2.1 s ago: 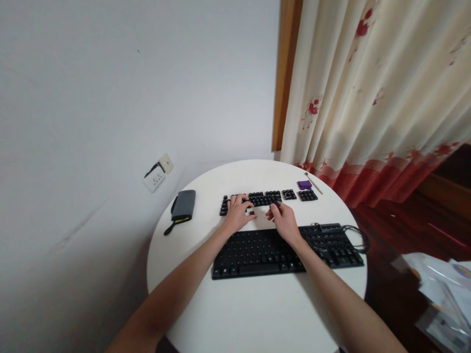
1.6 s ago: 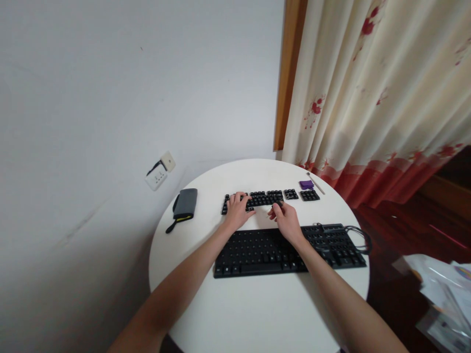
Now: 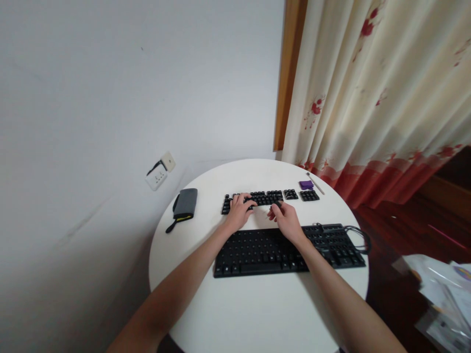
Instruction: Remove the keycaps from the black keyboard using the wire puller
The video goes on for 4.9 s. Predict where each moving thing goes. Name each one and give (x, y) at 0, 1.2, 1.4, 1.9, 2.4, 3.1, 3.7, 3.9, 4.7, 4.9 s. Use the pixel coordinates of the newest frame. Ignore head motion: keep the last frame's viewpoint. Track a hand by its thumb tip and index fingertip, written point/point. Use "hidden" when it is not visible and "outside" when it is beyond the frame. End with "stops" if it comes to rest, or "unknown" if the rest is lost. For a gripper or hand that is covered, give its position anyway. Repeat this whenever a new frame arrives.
wire keycap puller: (277, 207) (264, 244) (264, 239) (270, 230) (282, 216) (283, 216) (287, 213) stops
black keycap: hidden hidden hidden (264, 240) (270, 225) (274, 228) (259, 209) (257, 209) stops
left hand: (252, 211)/(256, 206) (262, 242)/(267, 240) (262, 241)/(266, 240) (265, 239)/(264, 239) (273, 230)/(274, 222) (274, 231)/(277, 229) (262, 212)/(261, 210) (260, 213)/(259, 211) (256, 210)/(255, 199) (255, 210)/(254, 199)
right hand: (272, 204)/(271, 213) (263, 255)/(269, 263) (264, 246)/(267, 253) (267, 233)/(266, 242) (280, 217)/(277, 224) (279, 217)/(279, 226) (284, 212)/(281, 221) stops

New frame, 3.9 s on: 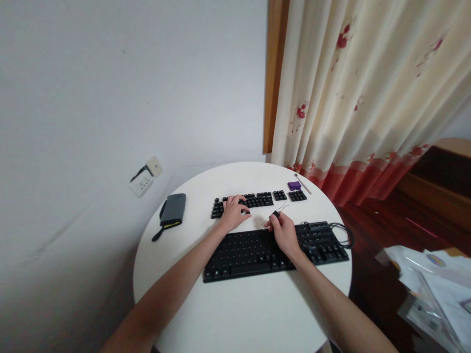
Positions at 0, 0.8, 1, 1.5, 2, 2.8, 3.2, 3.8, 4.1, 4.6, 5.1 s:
wire keycap puller: (275, 215) (275, 216) (275, 216) (275, 216) (275, 215) (277, 215) (274, 215) (256, 236) (254, 244) (254, 238) (255, 238)
left hand: (250, 216)/(249, 214) (246, 213)/(245, 202) (245, 213)/(244, 202) (245, 213)/(244, 203) (255, 224)/(256, 227) (261, 262)/(261, 259) (255, 261)/(254, 257) (251, 260)/(250, 253) (253, 263)/(251, 254) (254, 265)/(251, 257) (253, 263)/(253, 257)
right hand: (272, 214)/(270, 223) (270, 215)/(268, 224) (270, 215)/(269, 224) (270, 215)/(268, 224) (272, 215)/(271, 224) (274, 214)/(273, 223) (270, 217)/(271, 226) (255, 242)/(258, 252) (254, 252)/(262, 260) (253, 249)/(262, 259) (252, 244)/(254, 255)

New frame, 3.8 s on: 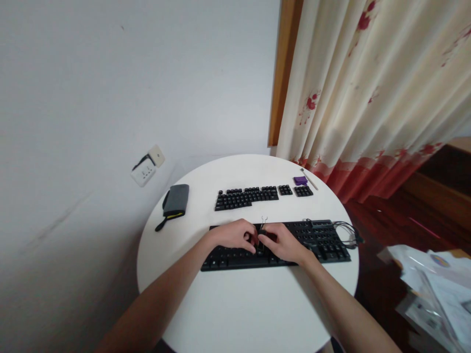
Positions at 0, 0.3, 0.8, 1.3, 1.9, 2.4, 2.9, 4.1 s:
wire keycap puller: (261, 230) (260, 238) (259, 232) (261, 232) (264, 227) (269, 221) (274, 215) (275, 214)
left hand: (255, 254)/(254, 247) (257, 257)/(255, 248) (259, 259)/(256, 250) (258, 257)/(257, 251) (259, 256)/(260, 250) (262, 243)/(260, 241) (263, 231)/(264, 228) (267, 231)/(270, 229)
right hand: (260, 236)/(264, 246) (259, 246)/(267, 255) (258, 243)/(267, 253) (258, 238)/(259, 249) (260, 231)/(261, 243) (265, 223)/(267, 235) (269, 217)/(267, 226) (269, 216)/(269, 227)

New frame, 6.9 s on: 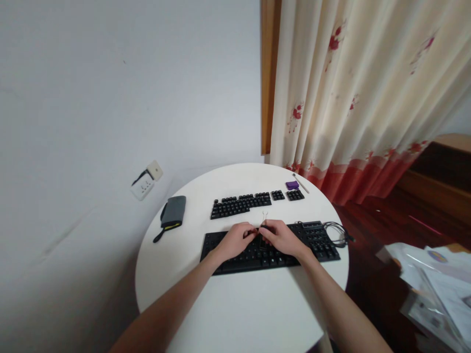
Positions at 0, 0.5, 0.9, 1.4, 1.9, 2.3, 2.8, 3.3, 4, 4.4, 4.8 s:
wire keycap puller: (262, 227) (256, 241) (257, 234) (260, 230) (266, 220) (266, 220) (266, 219) (265, 219) (281, 211) stops
black keycap: hidden hidden hidden hidden (258, 233) (259, 233) (260, 235) (260, 236) (253, 216) (254, 212) (252, 208)
left hand: (255, 234)/(256, 240) (253, 240)/(257, 244) (255, 255)/(257, 253) (261, 256)/(258, 251) (257, 237)/(257, 229) (258, 237)/(263, 232) (260, 238)/(262, 234) (261, 239)/(262, 234) (257, 217)/(254, 217) (258, 214)/(255, 210) (254, 211)/(251, 200)
right hand: (260, 230)/(263, 238) (255, 249)/(266, 256) (256, 241)/(260, 252) (256, 233)/(259, 246) (262, 221)/(261, 231) (262, 220)/(264, 231) (262, 221)/(264, 232) (262, 222)/(265, 233) (278, 209)/(272, 219) stops

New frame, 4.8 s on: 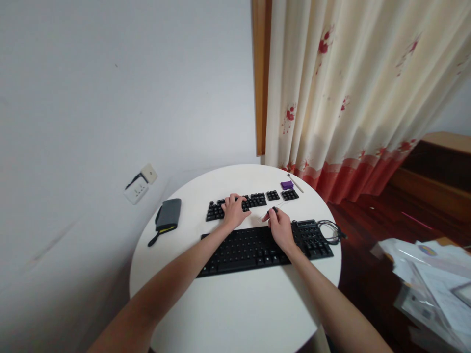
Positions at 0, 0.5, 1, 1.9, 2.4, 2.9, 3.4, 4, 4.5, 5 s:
wire keycap puller: (274, 210) (274, 210) (269, 214) (253, 237) (254, 236) (255, 231) (261, 221) (261, 220) (262, 219) (274, 210)
black keycap: hidden hidden hidden hidden hidden hidden (254, 234) (254, 233) (255, 235) (249, 218)
left hand: (250, 212)/(246, 201) (249, 211)/(245, 200) (253, 231)/(257, 230) (248, 242)/(256, 236) (248, 259)/(252, 251) (255, 259)/(253, 251) (255, 239)/(257, 234) (254, 236)/(258, 232) (255, 236)/(258, 234) (251, 221)/(251, 218)
right hand: (271, 209)/(266, 220) (271, 209)/(266, 220) (265, 216)/(265, 224) (252, 242)/(262, 250) (251, 243)/(256, 252) (251, 235)/(254, 246) (256, 221)/(256, 232) (256, 221)/(258, 232) (257, 220)/(257, 231) (270, 207)/(266, 216)

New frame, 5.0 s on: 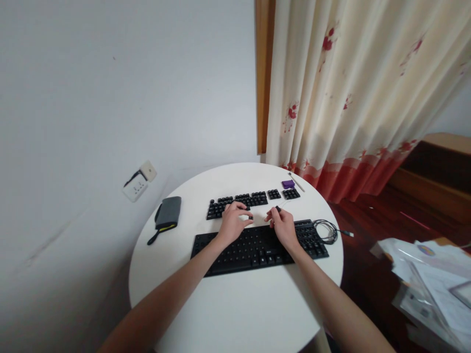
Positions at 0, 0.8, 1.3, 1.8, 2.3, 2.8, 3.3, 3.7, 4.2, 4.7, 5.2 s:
wire keycap puller: (277, 210) (275, 211) (275, 211) (271, 216) (258, 240) (262, 233) (269, 224) (269, 225) (277, 217) stops
black keycap: (251, 218) (253, 209) (253, 206) (252, 207) (252, 208) (252, 208) (252, 208) (252, 208) (252, 208) hidden hidden
black keycap: hidden hidden hidden hidden hidden hidden (262, 238) (262, 238) (258, 228) (261, 212) (258, 211)
left hand: (253, 220)/(253, 217) (255, 213)/(254, 207) (254, 209)/(251, 196) (256, 216)/(257, 212) (255, 234)/(259, 238) (263, 263)/(258, 251) (262, 243)/(261, 239) (262, 241)/(265, 237) (257, 230)/(258, 227) (263, 215)/(263, 212) (261, 214)/(257, 203)
right hand: (273, 207)/(268, 216) (271, 208)/(266, 218) (271, 208)/(265, 218) (265, 216)/(267, 224) (257, 245)/(263, 253) (259, 237)/(261, 249) (265, 226)/(263, 235) (264, 227)/(266, 238) (272, 216)/(268, 228) stops

